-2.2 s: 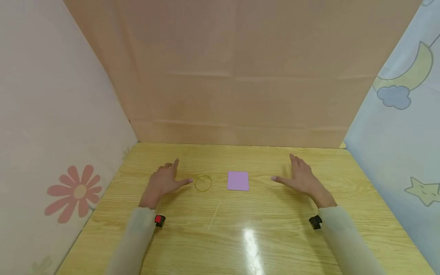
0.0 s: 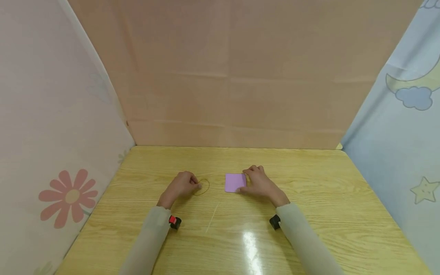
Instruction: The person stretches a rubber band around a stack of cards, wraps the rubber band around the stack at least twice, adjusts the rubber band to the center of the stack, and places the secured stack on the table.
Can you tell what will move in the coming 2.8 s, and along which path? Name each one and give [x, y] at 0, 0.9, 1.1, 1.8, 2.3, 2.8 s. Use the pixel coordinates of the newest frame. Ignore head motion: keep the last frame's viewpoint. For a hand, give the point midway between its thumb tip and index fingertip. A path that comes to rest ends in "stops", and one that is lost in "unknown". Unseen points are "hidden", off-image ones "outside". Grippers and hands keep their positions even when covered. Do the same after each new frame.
right hand: [244, 183] [243, 186] [244, 186] [244, 185] [245, 179] [248, 174]

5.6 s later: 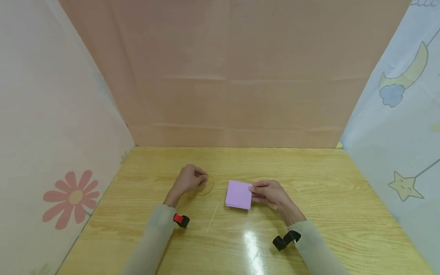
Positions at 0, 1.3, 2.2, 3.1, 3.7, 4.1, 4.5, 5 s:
stack of cards with purple top: [239, 195] [231, 194] [231, 189] [236, 184] [236, 182] [237, 181] [239, 179] [239, 174]
yellow rubber band: [205, 185] [220, 187] [223, 183] [228, 182] [230, 181] [234, 182] [234, 187] [232, 172]
left hand: [209, 179] [223, 182] [225, 188] [228, 199] [230, 204] [242, 201] [240, 188] [232, 184]
right hand: [253, 190] [246, 190] [247, 185] [250, 180] [251, 179] [251, 180] [253, 178] [255, 173]

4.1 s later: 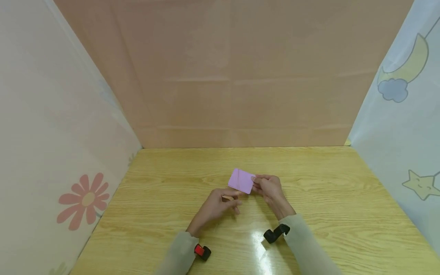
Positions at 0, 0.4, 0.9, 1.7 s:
yellow rubber band: [239, 182] [239, 187] [237, 172] [233, 178]
left hand: [247, 201] [245, 188] [237, 184] [232, 189]

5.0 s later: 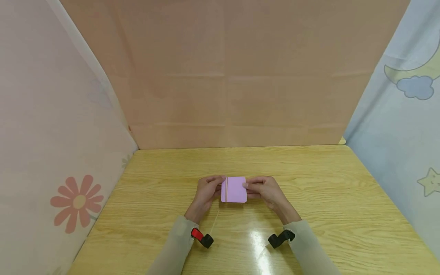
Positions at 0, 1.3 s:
stack of cards with purple top: [234, 189] [239, 181]
yellow rubber band: [227, 189] [233, 179]
left hand: [228, 179] [232, 189]
right hand: [248, 186] [254, 180]

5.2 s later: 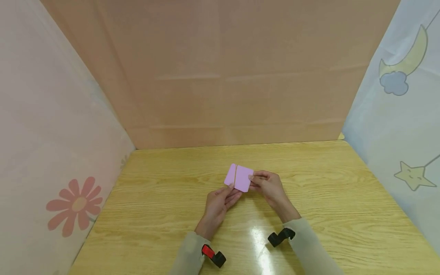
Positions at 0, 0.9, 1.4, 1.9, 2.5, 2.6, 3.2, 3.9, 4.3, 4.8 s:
stack of cards with purple top: [239, 178] [237, 177] [236, 177] [239, 179] [237, 187] [237, 188] [237, 190] [237, 191] [238, 193] [235, 195]
yellow rubber band: [235, 176] [234, 176] [234, 175] [236, 179] [234, 187] [234, 188] [235, 190] [235, 192] stops
left hand: [238, 187] [240, 188] [242, 189] [235, 186] [230, 187] [230, 187] [230, 190] [230, 193] stops
right hand: [253, 177] [252, 178] [251, 178] [253, 178] [250, 183] [250, 183] [249, 186] [249, 186] [246, 177] [232, 177]

